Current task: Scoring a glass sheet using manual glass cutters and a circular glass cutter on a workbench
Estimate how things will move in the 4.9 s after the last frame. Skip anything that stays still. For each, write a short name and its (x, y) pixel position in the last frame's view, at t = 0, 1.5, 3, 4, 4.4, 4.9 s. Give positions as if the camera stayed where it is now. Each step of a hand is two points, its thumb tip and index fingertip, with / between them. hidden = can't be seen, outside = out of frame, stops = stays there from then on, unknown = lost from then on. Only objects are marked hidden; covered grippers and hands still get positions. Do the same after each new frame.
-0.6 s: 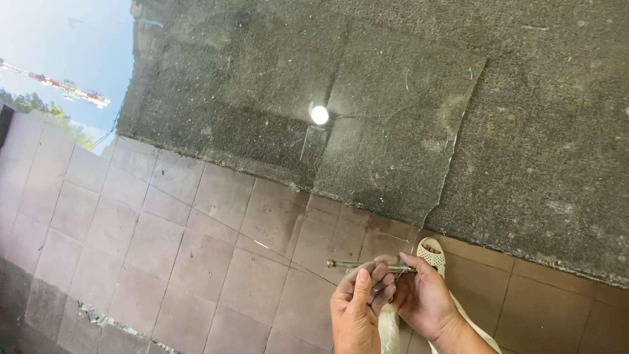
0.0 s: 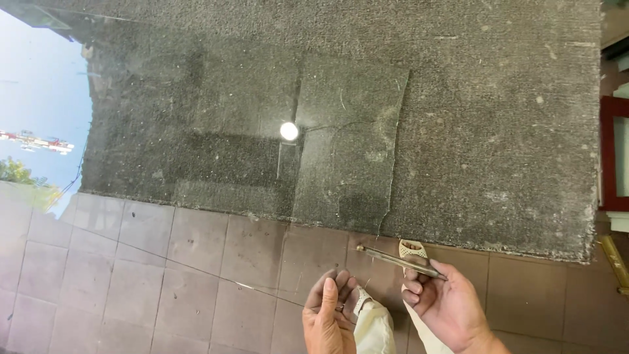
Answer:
large clear glass sheet: (206, 148) (179, 154) (201, 141) (196, 147) (196, 147) (209, 147)
pen-style metal glass cutter: (401, 263) (395, 270) (407, 268) (372, 259) (367, 257) (374, 255)
right hand: (430, 261)/(407, 259) (426, 268)/(402, 271) (443, 269)/(416, 265) (404, 257)/(379, 255) (399, 256)/(373, 253) (403, 259)/(378, 254)

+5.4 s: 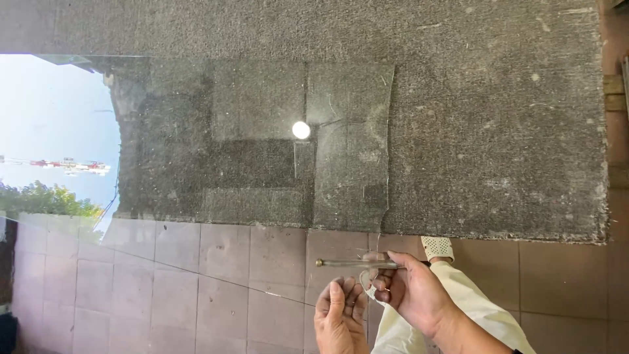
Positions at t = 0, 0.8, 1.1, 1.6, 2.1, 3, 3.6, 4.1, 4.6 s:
large clear glass sheet: (201, 162) (199, 163) (203, 166) (209, 164) (216, 164) (179, 156) (141, 140) (153, 133) (176, 140)
pen-style metal glass cutter: (366, 264) (429, 279) (424, 270) (425, 274) (425, 275) (503, 305) (532, 206) (507, 187) (518, 205)
left hand: (335, 287)/(341, 282) (336, 285)/(344, 280) (337, 283)/(345, 278) (336, 285)/(345, 277) (335, 286)/(342, 278) (347, 252)/(352, 254) (297, 237)/(309, 237) (358, 242)/(361, 251) (294, 234)/(271, 235)
right hand: (390, 255)/(365, 259) (447, 273)/(424, 273) (449, 268)/(426, 267) (452, 267)/(426, 267) (453, 268)/(425, 269) (511, 284)/(488, 303) (528, 219)/(511, 212) (502, 200)/(514, 169) (504, 233)/(500, 214)

